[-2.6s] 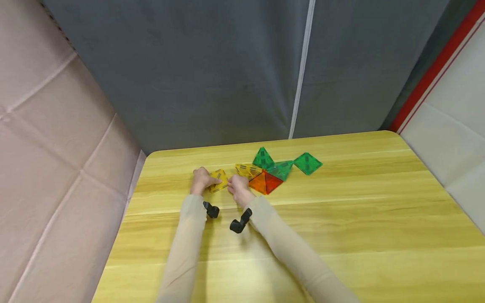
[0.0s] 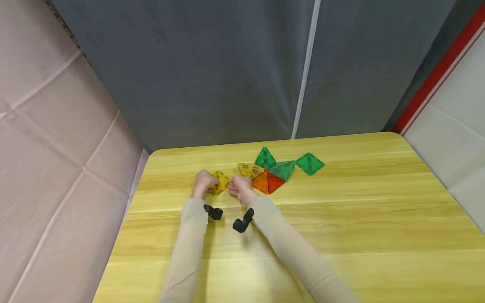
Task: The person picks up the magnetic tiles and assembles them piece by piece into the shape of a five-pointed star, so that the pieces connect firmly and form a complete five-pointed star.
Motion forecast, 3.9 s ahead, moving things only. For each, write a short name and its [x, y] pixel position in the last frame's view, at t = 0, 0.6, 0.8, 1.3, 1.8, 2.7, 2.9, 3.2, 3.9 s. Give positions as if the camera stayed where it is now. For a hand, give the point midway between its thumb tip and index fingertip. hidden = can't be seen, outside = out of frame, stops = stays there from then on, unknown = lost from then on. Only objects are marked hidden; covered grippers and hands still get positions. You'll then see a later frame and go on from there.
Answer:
yellow two-triangle magnetic tile piece: [219, 183] [217, 184] [219, 182] [233, 174] [250, 173] [262, 176] [260, 181] [259, 185] hidden
left hand: [215, 182] [212, 180] [212, 178] [225, 178] [243, 176] [255, 181] [252, 183] [251, 185] unknown
right hand: [232, 181] [224, 180] [226, 181] [241, 183] [262, 179] [273, 189] [271, 192] [270, 195] unknown

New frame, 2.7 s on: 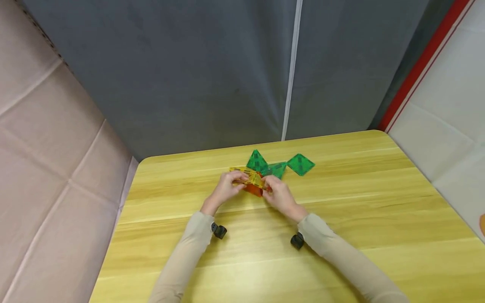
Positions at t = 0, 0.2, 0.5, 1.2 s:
yellow two-triangle magnetic tile piece: [254, 179] [253, 184] [251, 189] hidden

